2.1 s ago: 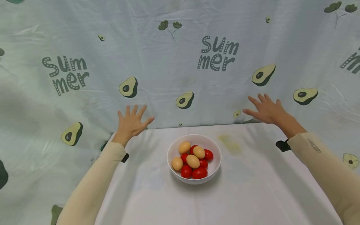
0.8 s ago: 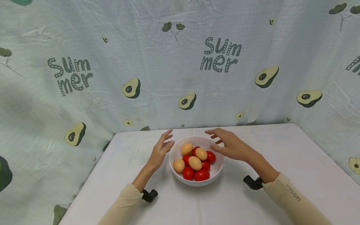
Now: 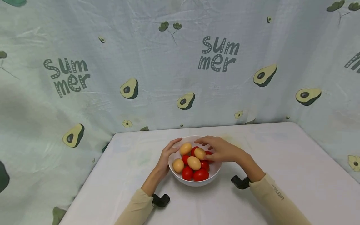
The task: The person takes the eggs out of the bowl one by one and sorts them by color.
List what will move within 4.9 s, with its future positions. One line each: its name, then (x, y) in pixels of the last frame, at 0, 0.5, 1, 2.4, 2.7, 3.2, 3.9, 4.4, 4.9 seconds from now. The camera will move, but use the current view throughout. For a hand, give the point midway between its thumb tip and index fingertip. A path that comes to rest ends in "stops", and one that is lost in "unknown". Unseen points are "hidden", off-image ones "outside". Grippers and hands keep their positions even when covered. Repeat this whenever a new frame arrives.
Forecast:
tan egg: (200, 154) (200, 154) (200, 154) (208, 145) (211, 142) (216, 138) (223, 135) (228, 133) (233, 133)
right hand: (197, 151) (197, 154) (196, 156) (203, 146) (206, 144) (211, 140) (219, 136) (224, 134) (229, 134)

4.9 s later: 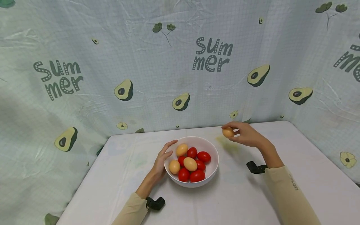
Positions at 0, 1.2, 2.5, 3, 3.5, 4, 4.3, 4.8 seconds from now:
tan egg: (228, 133) (235, 137) (236, 141) stops
right hand: (224, 134) (230, 138) (231, 141) (230, 140) (229, 136) (221, 132) (213, 133) (203, 140)

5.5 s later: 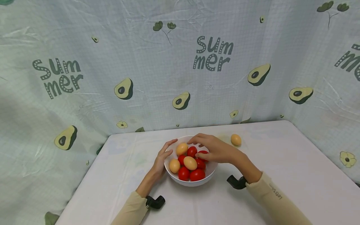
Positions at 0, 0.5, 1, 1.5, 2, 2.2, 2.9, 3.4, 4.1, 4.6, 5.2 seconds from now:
tan egg: (190, 163) (190, 163) (190, 163) (190, 163) (190, 164) (190, 164) (193, 157) (198, 152) (205, 144) (213, 139) (224, 134)
right hand: (190, 150) (184, 158) (183, 163) (185, 167) (184, 166) (185, 166) (187, 160) (191, 155) (199, 146) (207, 140) (218, 134)

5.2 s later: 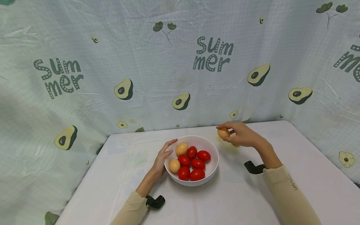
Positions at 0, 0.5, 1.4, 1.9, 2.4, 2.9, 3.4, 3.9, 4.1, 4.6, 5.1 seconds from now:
tan egg: (224, 134) (233, 131) (249, 134) (250, 138) stops
right hand: (218, 134) (227, 132) (242, 133) (244, 136) (244, 137) (243, 137) (243, 136) (240, 130) (237, 127) (225, 126) (208, 131)

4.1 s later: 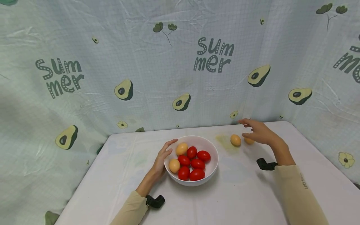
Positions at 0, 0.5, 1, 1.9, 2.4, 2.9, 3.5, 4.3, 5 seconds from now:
tan egg: (174, 166) (174, 166) (174, 166) (174, 166) (175, 167) (178, 171) (178, 170) (179, 168) (184, 160)
right hand: (237, 129) (225, 127) (208, 132) (177, 159) (173, 169) (175, 172) (175, 172) (175, 170) (180, 163)

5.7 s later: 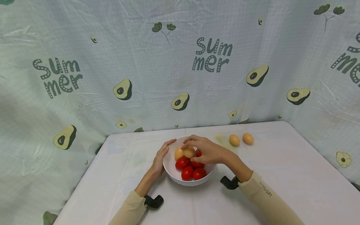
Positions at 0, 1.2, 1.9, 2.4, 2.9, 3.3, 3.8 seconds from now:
tan egg: (189, 152) (207, 137) (219, 131) (231, 127) (246, 126) (255, 127) (262, 132)
right hand: (184, 155) (202, 140) (215, 133) (227, 129) (241, 127) (249, 127) (257, 132)

